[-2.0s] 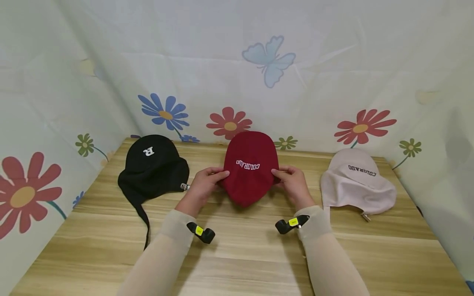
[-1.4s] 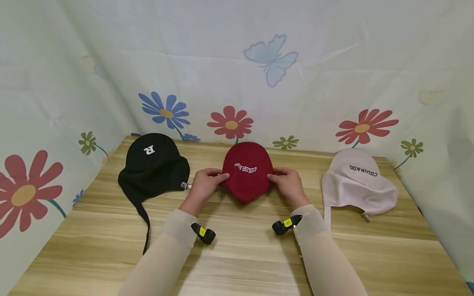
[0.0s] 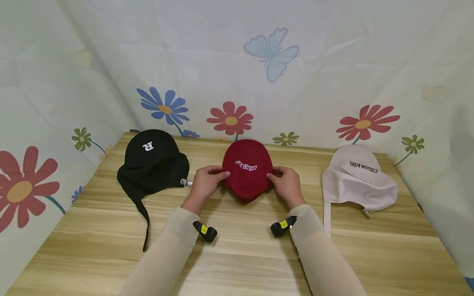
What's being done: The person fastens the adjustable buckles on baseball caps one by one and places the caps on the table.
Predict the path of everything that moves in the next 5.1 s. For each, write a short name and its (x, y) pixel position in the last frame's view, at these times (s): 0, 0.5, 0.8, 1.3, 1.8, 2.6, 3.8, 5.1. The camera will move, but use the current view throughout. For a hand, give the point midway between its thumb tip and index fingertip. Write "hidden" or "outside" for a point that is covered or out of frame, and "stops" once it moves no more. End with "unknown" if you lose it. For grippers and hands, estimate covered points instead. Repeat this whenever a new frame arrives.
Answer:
left hand: (222, 168) (215, 166) (205, 165) (188, 163) (170, 163) (136, 161) (121, 178) (138, 188)
right hand: (264, 170) (266, 166) (259, 162) (244, 158) (227, 158) (202, 158) (181, 165) (179, 172)

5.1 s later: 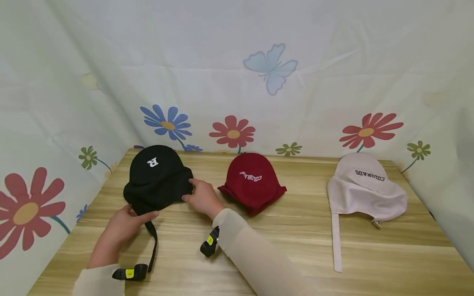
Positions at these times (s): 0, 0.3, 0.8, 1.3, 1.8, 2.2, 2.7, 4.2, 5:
black baseball cap with R logo: (158, 178) (159, 179) (158, 179) (158, 180) (157, 178) (156, 176) (157, 170) (195, 156) (195, 147)
left hand: (142, 205) (145, 210) (140, 210) (141, 216) (139, 207) (134, 200) (141, 195) (171, 177) (174, 165)
right hand: (183, 186) (181, 187) (185, 198) (184, 200) (182, 196) (178, 190) (184, 178) (220, 164) (214, 165)

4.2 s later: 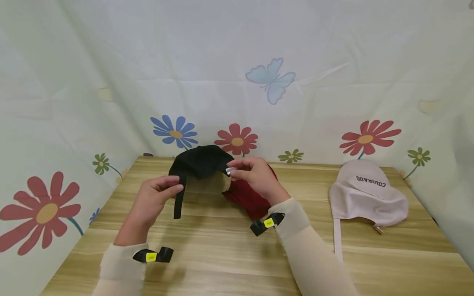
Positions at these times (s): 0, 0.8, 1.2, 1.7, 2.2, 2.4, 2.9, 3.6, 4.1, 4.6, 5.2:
black baseball cap with R logo: (201, 160) (202, 152) (199, 156) (199, 157) (197, 157) (197, 160) (198, 167) (193, 170) stops
left hand: (178, 181) (181, 169) (173, 167) (173, 169) (170, 168) (168, 170) (176, 179) (178, 182) (178, 182) (180, 183) (182, 184)
right hand: (224, 169) (219, 170) (217, 171) (218, 172) (216, 174) (216, 174) (215, 179) (207, 184) (203, 185) stops

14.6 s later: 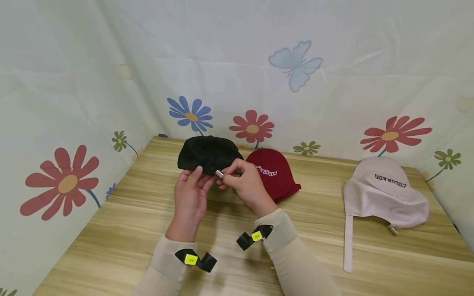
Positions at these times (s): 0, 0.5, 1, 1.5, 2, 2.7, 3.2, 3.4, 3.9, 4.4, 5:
black baseball cap with R logo: (210, 152) (210, 154) (212, 152) (212, 152) (211, 153) (209, 152) (206, 154) (204, 155) (199, 157) (200, 159) (200, 171)
left hand: (197, 165) (200, 167) (203, 167) (203, 167) (202, 168) (201, 167) (199, 166) (194, 166) (188, 167) (188, 168) (174, 172)
right hand: (219, 175) (217, 172) (219, 173) (218, 171) (216, 174) (214, 173) (218, 173) (227, 173) (246, 171) (226, 164) (221, 172)

